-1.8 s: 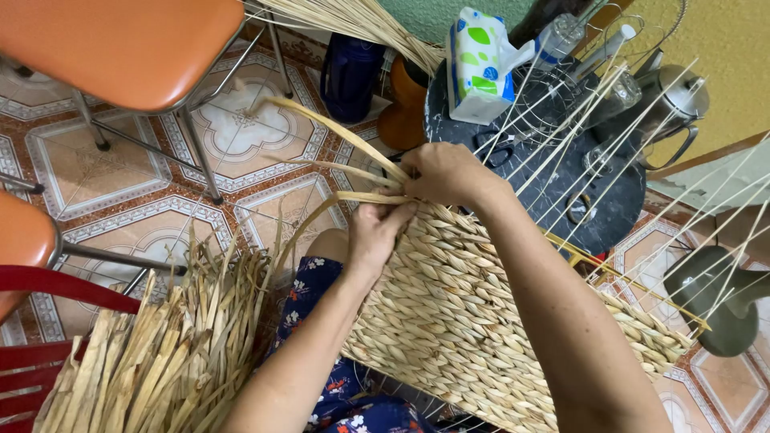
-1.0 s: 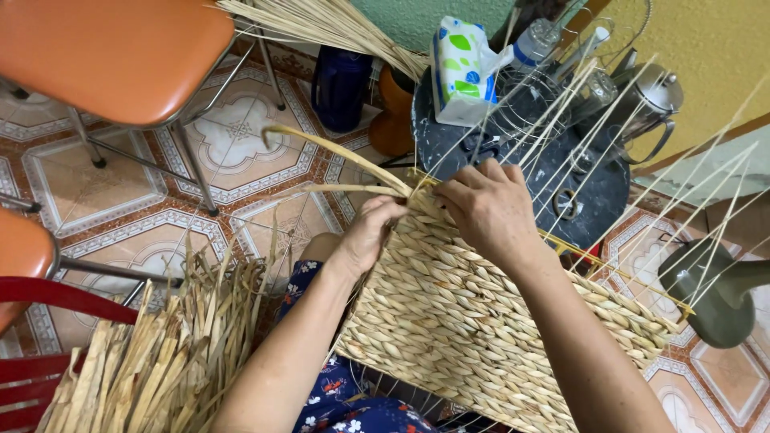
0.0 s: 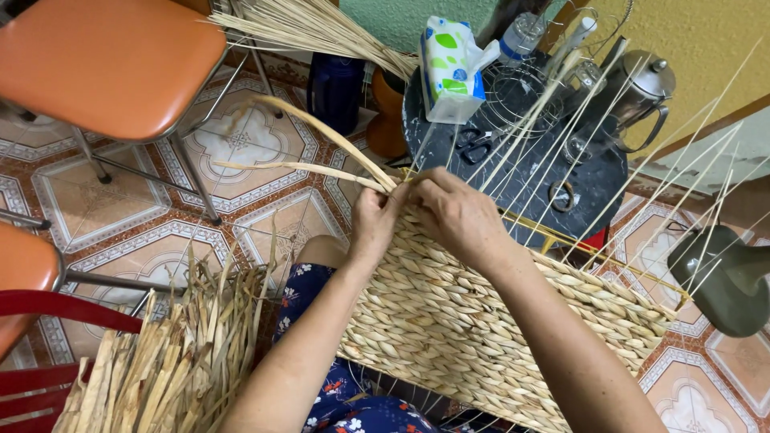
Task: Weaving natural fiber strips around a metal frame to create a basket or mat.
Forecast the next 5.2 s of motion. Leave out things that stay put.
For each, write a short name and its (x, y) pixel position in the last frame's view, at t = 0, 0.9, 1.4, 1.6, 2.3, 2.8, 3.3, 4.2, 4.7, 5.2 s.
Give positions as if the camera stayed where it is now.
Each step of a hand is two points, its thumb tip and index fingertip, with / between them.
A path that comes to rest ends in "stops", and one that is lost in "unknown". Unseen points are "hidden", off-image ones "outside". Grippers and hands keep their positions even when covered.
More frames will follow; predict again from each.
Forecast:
wide dried fiber strip: (325, 130) (276, 150) (266, 159) (261, 164) (372, 247) (521, 254) (533, 226) (455, 229) stops
thin dried fiber strip: (307, 167) (310, 219) (310, 235) (305, 237) (344, 293) (454, 275) (455, 210) (445, 227) (437, 222) (436, 223)
brownish dried fiber strip: hidden hidden (411, 213) (412, 243) (402, 310) (412, 318) stops
left hand: (405, 187)/(399, 192) (398, 188)/(391, 191) (398, 191)/(395, 188) (398, 193)/(394, 187) (393, 217)/(404, 192) (414, 204)/(415, 191) (420, 199)/(417, 191) (432, 198)/(435, 199) (411, 186)/(409, 176) (392, 185)/(377, 179)
right hand: (417, 209)/(422, 198) (412, 217)/(425, 191) (404, 257)/(420, 239) (405, 281)/(432, 277) (413, 352)/(414, 336) (439, 267)/(450, 230) (460, 215)/(457, 192) (452, 236)/(471, 216) (452, 235)/(464, 233) (455, 238)/(463, 233)

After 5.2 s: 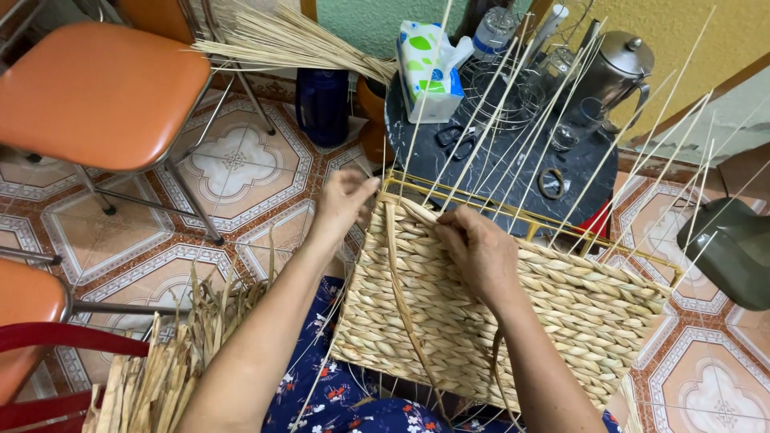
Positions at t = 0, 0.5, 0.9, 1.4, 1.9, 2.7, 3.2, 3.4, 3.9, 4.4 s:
wide dried fiber strip: (433, 219) (481, 257) (439, 228) (446, 257) (481, 282) (465, 222) (525, 195) (520, 152) (477, 221) (469, 219)
thin dried fiber strip: (419, 216) (436, 229) (433, 235) (434, 251) (437, 261) (465, 230) (482, 204) (477, 176) (473, 227) hidden
brownish dried fiber strip: (404, 313) (414, 301) (561, 151) (569, 167) (470, 234) (461, 233) (456, 233) (454, 233) (448, 234) (459, 241)
left hand: (375, 184)/(361, 180) (403, 184)/(404, 187) (414, 193)/(408, 196) (414, 196)/(415, 195) (432, 198)/(431, 202) (436, 216)/(441, 209) (426, 202)/(432, 200) (428, 193)/(435, 196) (445, 216)/(457, 203) (423, 184)/(420, 187)
right hand: (439, 229)/(446, 224) (403, 277)/(411, 268) (466, 210)/(460, 206) (478, 191)/(458, 192) (472, 237)/(480, 214) (483, 234)/(481, 220) (457, 212)/(458, 197) (486, 214)/(468, 212) (474, 237)/(493, 211) (488, 234)/(488, 228)

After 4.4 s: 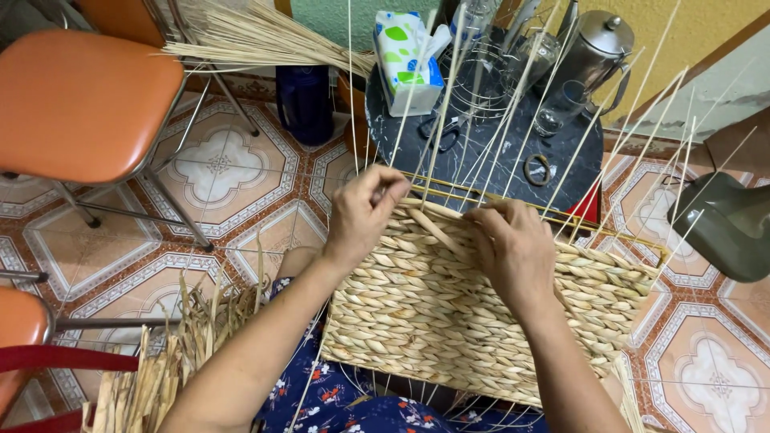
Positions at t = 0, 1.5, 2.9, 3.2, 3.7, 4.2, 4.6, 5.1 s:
woven fiber basket on metal frame: (474, 297) (480, 298) (490, 295) (496, 299) (497, 295) (492, 300) (489, 298) (485, 295)
wide dried fiber strip: (451, 214) (471, 246) (460, 228) (486, 220) (550, 176) (510, 196) (502, 228) (482, 215)
brownish dried fiber strip: (443, 237) (520, 187) hidden hidden (485, 270) (499, 282) (502, 290) (470, 232)
left hand: (402, 182)/(400, 186) (444, 211)/(453, 207) (446, 195)/(446, 175) (468, 220)/(471, 210) (456, 194)/(456, 198) (461, 204)/(458, 206) (466, 205)/(466, 208) (440, 199)/(449, 178)
right hand: (471, 229)/(471, 222) (489, 216)/(494, 187) (488, 239)/(474, 240) (501, 231)/(493, 229) (489, 208)/(487, 185) (502, 220)/(481, 206) (499, 234)/(514, 225) (498, 240)/(489, 222)

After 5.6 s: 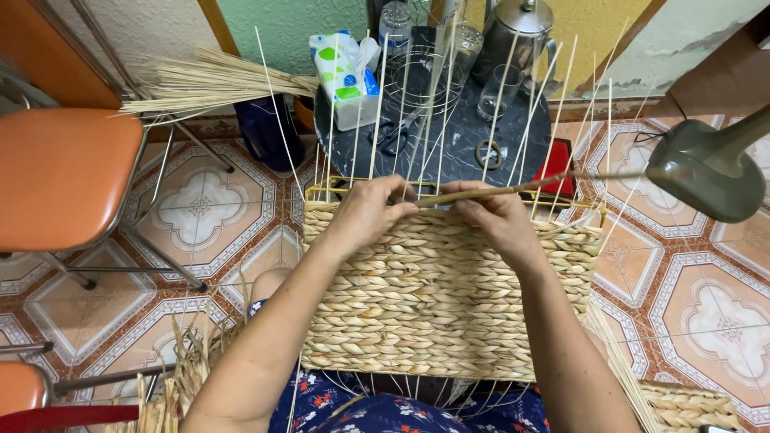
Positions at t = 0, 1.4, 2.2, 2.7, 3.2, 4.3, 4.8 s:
wide dried fiber strip: hidden (450, 235) (444, 212) (439, 197) (445, 202) (469, 222) (448, 181)
brownish dried fiber strip: (529, 185) (465, 220) (448, 223) (436, 224) (474, 263) (457, 242) (439, 226)
left hand: (415, 212)/(410, 200) (398, 180)/(398, 175) (439, 220)/(438, 208) (421, 201)/(421, 195) (435, 206)/(434, 206) (428, 222)/(432, 181) (445, 232)/(439, 222)
right hand: (457, 206)/(447, 187) (483, 226)/(476, 225) (445, 222)/(451, 209) (453, 204)/(454, 173) (461, 216)/(443, 203) (467, 261)/(480, 252) (456, 222)/(450, 203)

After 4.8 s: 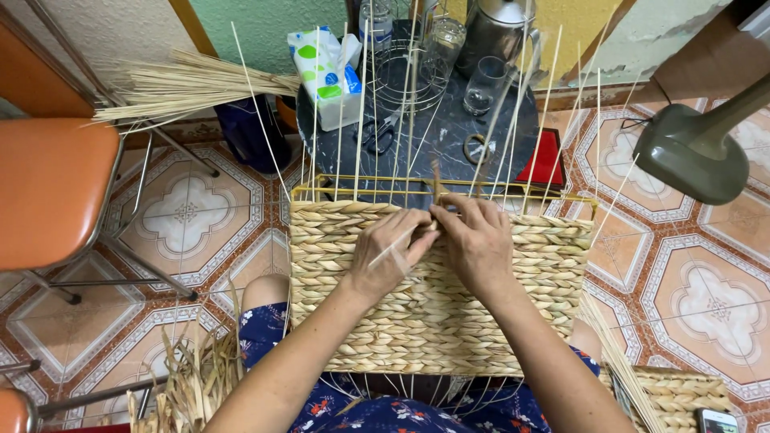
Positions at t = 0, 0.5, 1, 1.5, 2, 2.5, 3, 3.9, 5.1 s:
woven fiber basket on metal frame: (436, 284) (437, 282) (435, 279) (436, 277) (438, 275) (435, 278) (423, 276) (416, 278) (452, 259)
wide dried fiber strip: (436, 180) (421, 163) (401, 185) (452, 191) (483, 203) (471, 201) (478, 215) (492, 223) hidden
brownish dried fiber strip: (428, 226) (457, 214) (532, 245) (539, 250) stops
left hand: (435, 233)/(428, 223) (440, 211)/(435, 201) (439, 208)/(439, 203) (440, 204)/(436, 202) (357, 192)/(358, 183) (302, 201)/(309, 204) (300, 204)/(304, 206) (373, 208)/(382, 202) (119, 415)/(124, 415)
right hand: (446, 221)/(438, 203) (466, 205)/(465, 196) (450, 203)/(456, 195) (466, 197)/(474, 191) (479, 195)/(481, 198) (503, 193)/(497, 195) (527, 204)/(519, 207) (527, 228)/(526, 228) (582, 271)/(573, 272)

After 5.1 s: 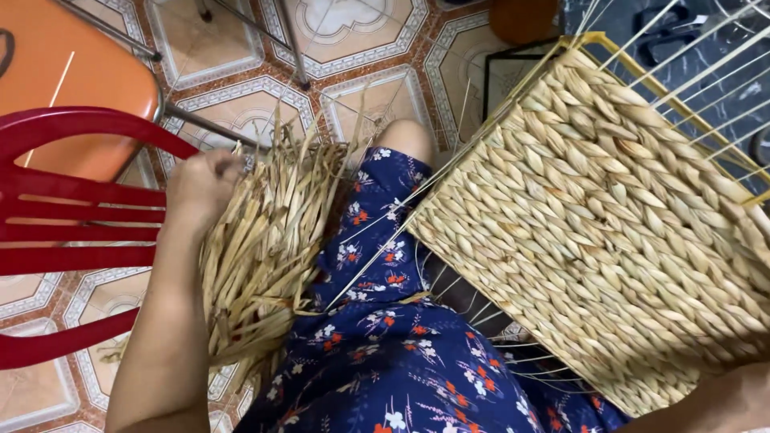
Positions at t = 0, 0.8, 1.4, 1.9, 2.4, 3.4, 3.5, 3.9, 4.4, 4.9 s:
woven fiber basket on metal frame: (608, 235) (598, 227) (689, 264) (652, 255) (656, 250) (639, 245) (637, 246) (641, 248) (646, 246) (658, 258)
brownish dried fiber strip: outside outside outside outside (711, 280) (719, 303) (717, 305) (722, 297) (730, 285) outside
long pale fiber strip: (238, 154) (390, 119) (736, 335) outside outside outside outside outside outside outside
left hand: (239, 164)/(240, 166) (380, 142)/(387, 117) (710, 274)/(727, 253) (744, 228)/(762, 211) (749, 178)/(744, 168) (750, 173)/(718, 177) (745, 174)/(716, 178) (767, 170)/(741, 179) (756, 174)/(746, 170) (757, 200)/(759, 202)
right hand: outside/(754, 344) outside outside outside outside (763, 190)/(764, 189) (757, 187)/(758, 188) (756, 187)/(757, 183) outside outside

